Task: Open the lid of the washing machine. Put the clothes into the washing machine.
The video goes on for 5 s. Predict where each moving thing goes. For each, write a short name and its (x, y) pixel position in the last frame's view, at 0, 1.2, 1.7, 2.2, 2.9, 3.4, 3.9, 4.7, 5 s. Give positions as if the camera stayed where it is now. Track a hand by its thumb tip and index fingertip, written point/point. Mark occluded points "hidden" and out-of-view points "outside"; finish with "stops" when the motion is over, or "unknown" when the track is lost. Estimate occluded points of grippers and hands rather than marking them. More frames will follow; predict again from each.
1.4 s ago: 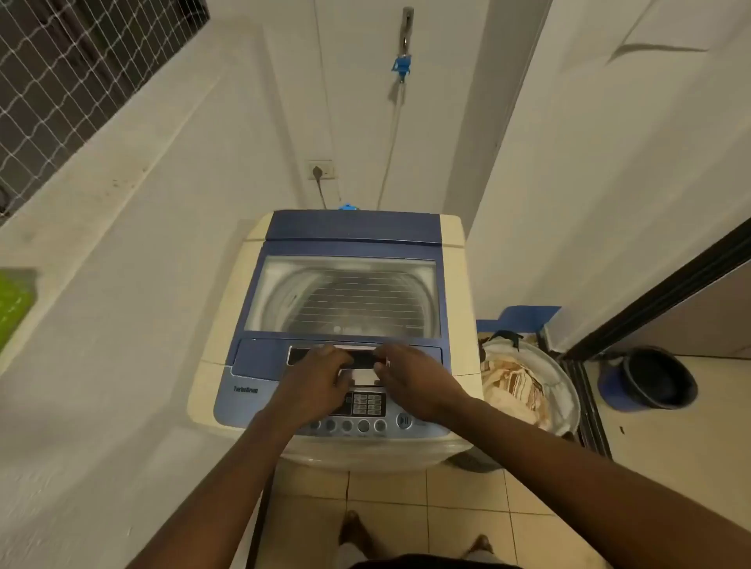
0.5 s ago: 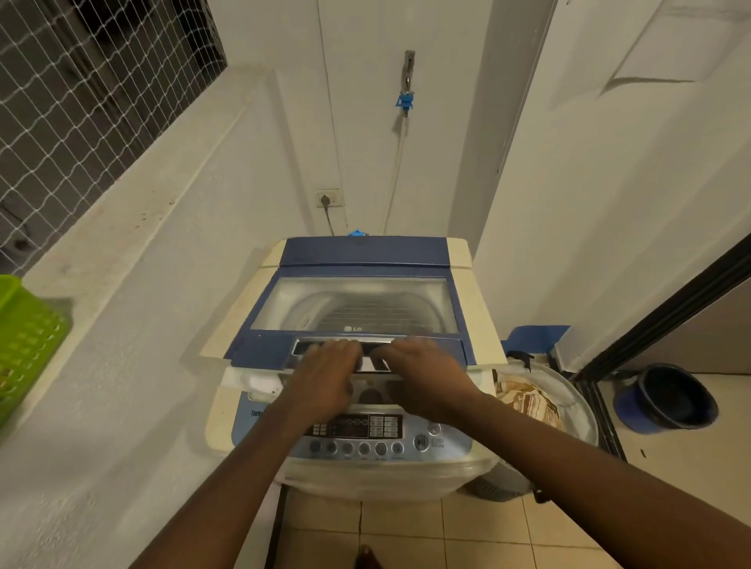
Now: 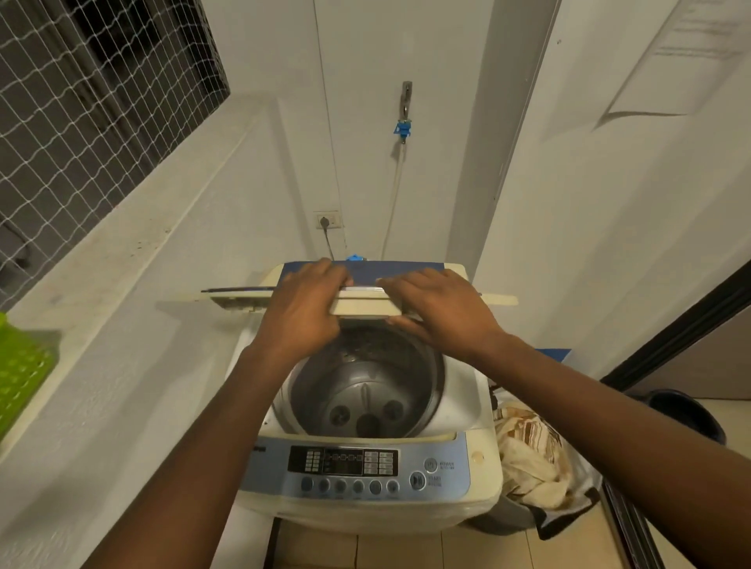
washing machine lid: (358, 300) (360, 243) (349, 254) stops
beige and brown striped sheet: (530, 460) (530, 460) (530, 460) (530, 460) (530, 460) (528, 443) (520, 461) (559, 434) (581, 408)
left hand: (341, 320)/(348, 286) (346, 202)/(340, 152) (389, 238)/(379, 189) (498, 348)/(489, 319) (564, 440)/(543, 410) (538, 464)/(496, 435) (515, 474)/(503, 467) (566, 426)/(548, 416) (585, 390)/(569, 379)
right hand: (390, 318)/(383, 281) (392, 197)/(387, 160) (423, 237)/(425, 202) (524, 353)/(531, 323) (587, 433)/(587, 401) (540, 449)/(550, 413) (533, 451)/(538, 425) (602, 431)/(593, 417) (625, 391)/(621, 383)

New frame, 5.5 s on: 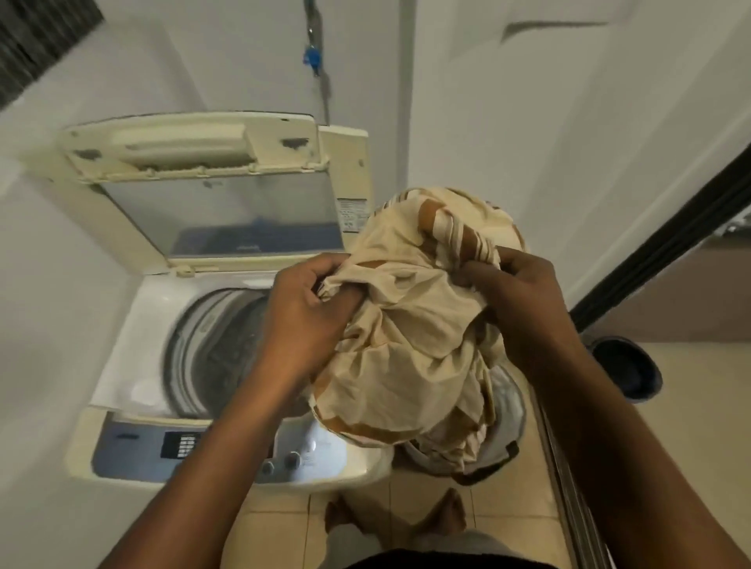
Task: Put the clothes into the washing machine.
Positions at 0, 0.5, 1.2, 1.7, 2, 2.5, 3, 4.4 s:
beige and brown striped sheet: (413, 323) (229, 307) (264, 351) (279, 361) stops
bundle of blue and plaid clothes: (445, 409) (445, 409) (445, 409) (445, 409) (445, 409) (445, 409) (445, 409) (450, 394)
left hand: (364, 279)/(374, 261) (133, 244)/(133, 224) (219, 335)/(212, 318) (252, 328)/(247, 309) (339, 323)/(334, 303) (461, 378)/(451, 357) (455, 417)/(434, 406) (441, 411)/(440, 406)
right hand: (457, 273)/(456, 270) (254, 242)/(260, 243) (262, 319)/(264, 311) (305, 312)/(298, 308) (394, 323)/(389, 317) (486, 373)/(487, 355) (474, 405)/(474, 380) (469, 399)/(466, 392)

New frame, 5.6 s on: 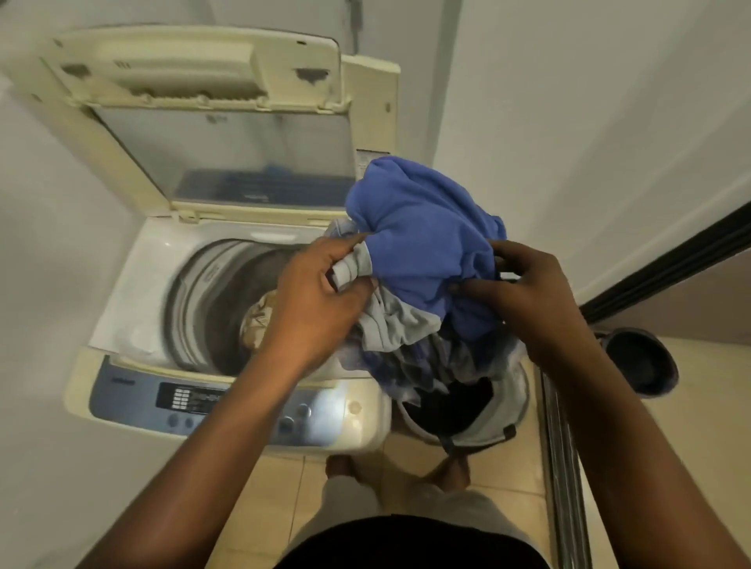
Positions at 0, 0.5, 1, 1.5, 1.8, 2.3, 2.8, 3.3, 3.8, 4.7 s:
bundle of blue and plaid clothes: (422, 272) (282, 237) (311, 297) (359, 305) (365, 287) (302, 280) (293, 307) (246, 321) stops
black garment: (448, 408) (448, 408) (448, 408) (448, 408) (448, 408) (448, 408) (448, 408) (448, 408) (448, 408) (443, 383)
left hand: (366, 278)/(377, 234) (150, 216)/(149, 166) (223, 293)/(224, 267) (294, 300)/(287, 257) (318, 313)/(302, 250) (198, 271)/(186, 242) (227, 305)/(211, 263) (334, 301)/(329, 267) (479, 370)/(466, 344) (436, 382)/(408, 375)
right hand: (455, 285)/(463, 246) (269, 238)/(284, 211) (325, 287)/(322, 254) (362, 312)/(372, 281) (317, 287)/(304, 264) (350, 313)/(361, 270) (292, 294)/(292, 267) (429, 307)/(430, 291) (525, 358)/(528, 349) (460, 391)/(467, 358)

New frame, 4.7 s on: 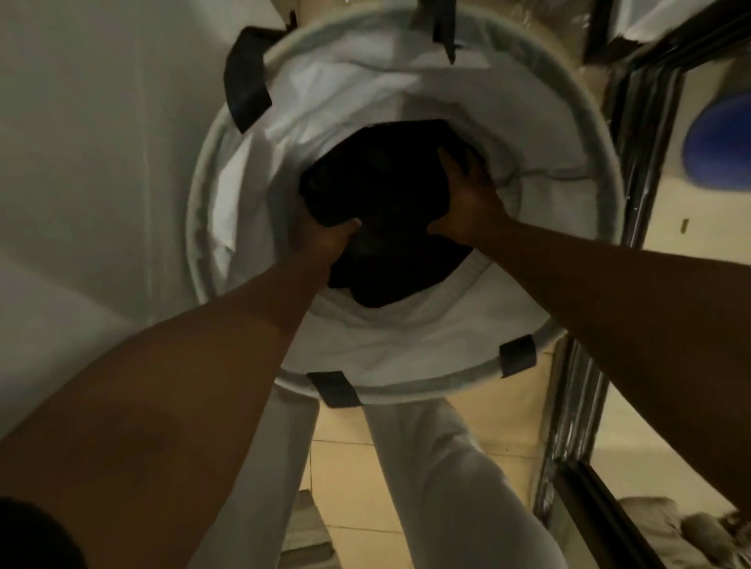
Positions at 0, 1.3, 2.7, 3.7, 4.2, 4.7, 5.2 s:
left hand: (365, 214)/(318, 197) (272, 203)/(245, 142) unknown
right hand: (421, 229)/(446, 147) (512, 297)/(510, 303) unknown

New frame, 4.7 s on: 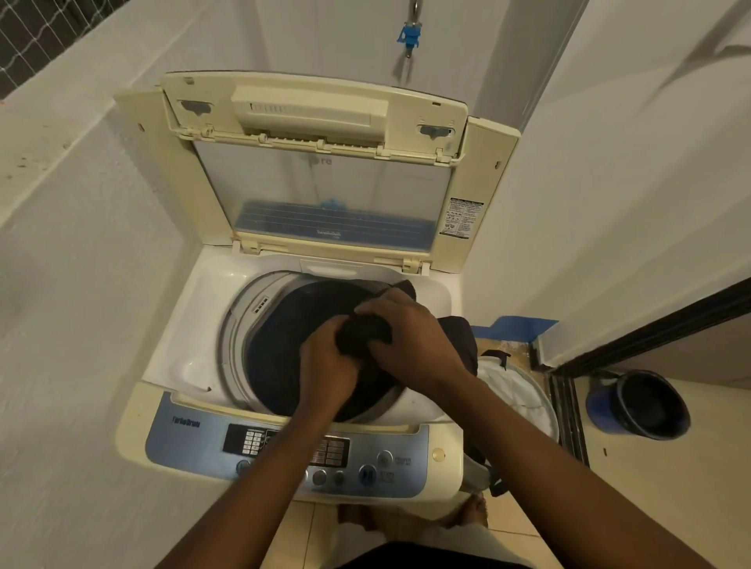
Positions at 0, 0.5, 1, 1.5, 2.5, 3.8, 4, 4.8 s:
black garment: (352, 340) (355, 350) (332, 340) (329, 349) stops
olive green garment: (468, 431) (468, 431) (468, 431) (468, 431) (468, 431) (460, 425) (461, 428) (548, 393)
black and white patterned cloth: hidden hidden hidden hidden (497, 404) (497, 404) (491, 408) (588, 376)
left hand: (358, 336)/(356, 319) (318, 370)/(288, 325) (376, 347)/(371, 318) (332, 349)/(315, 306) (537, 430)/(516, 400) (462, 434)/(444, 418) (448, 439)/(442, 428) (515, 405)/(504, 381)
right hand: (365, 335)/(358, 312) (439, 370)/(454, 323) (374, 334)/(356, 321) (452, 346)/(444, 330) (551, 417)/(550, 396) (462, 438)/(470, 410) (470, 428)/(471, 426) (545, 412)/(547, 398)

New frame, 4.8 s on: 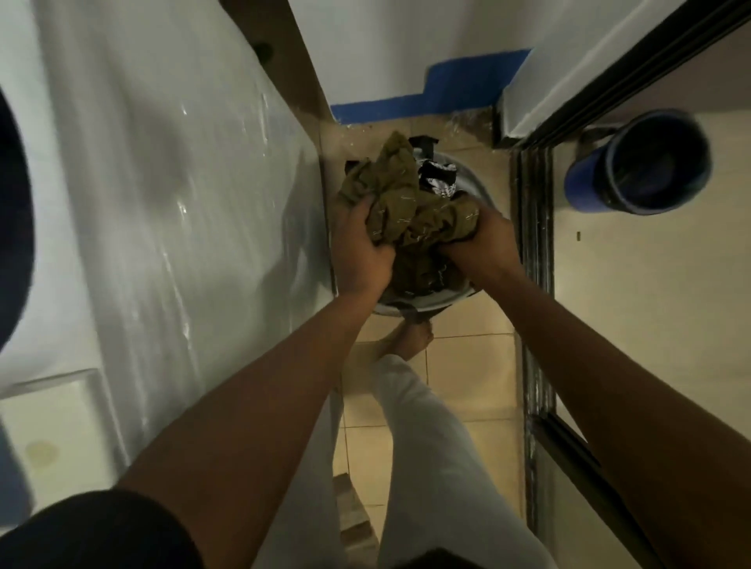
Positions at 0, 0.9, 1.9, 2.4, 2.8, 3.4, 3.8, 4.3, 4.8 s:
olive green garment: (408, 217) (157, 93) outside outside stops
black and white patterned cloth: (437, 177) hidden outside outside outside outside outside stops

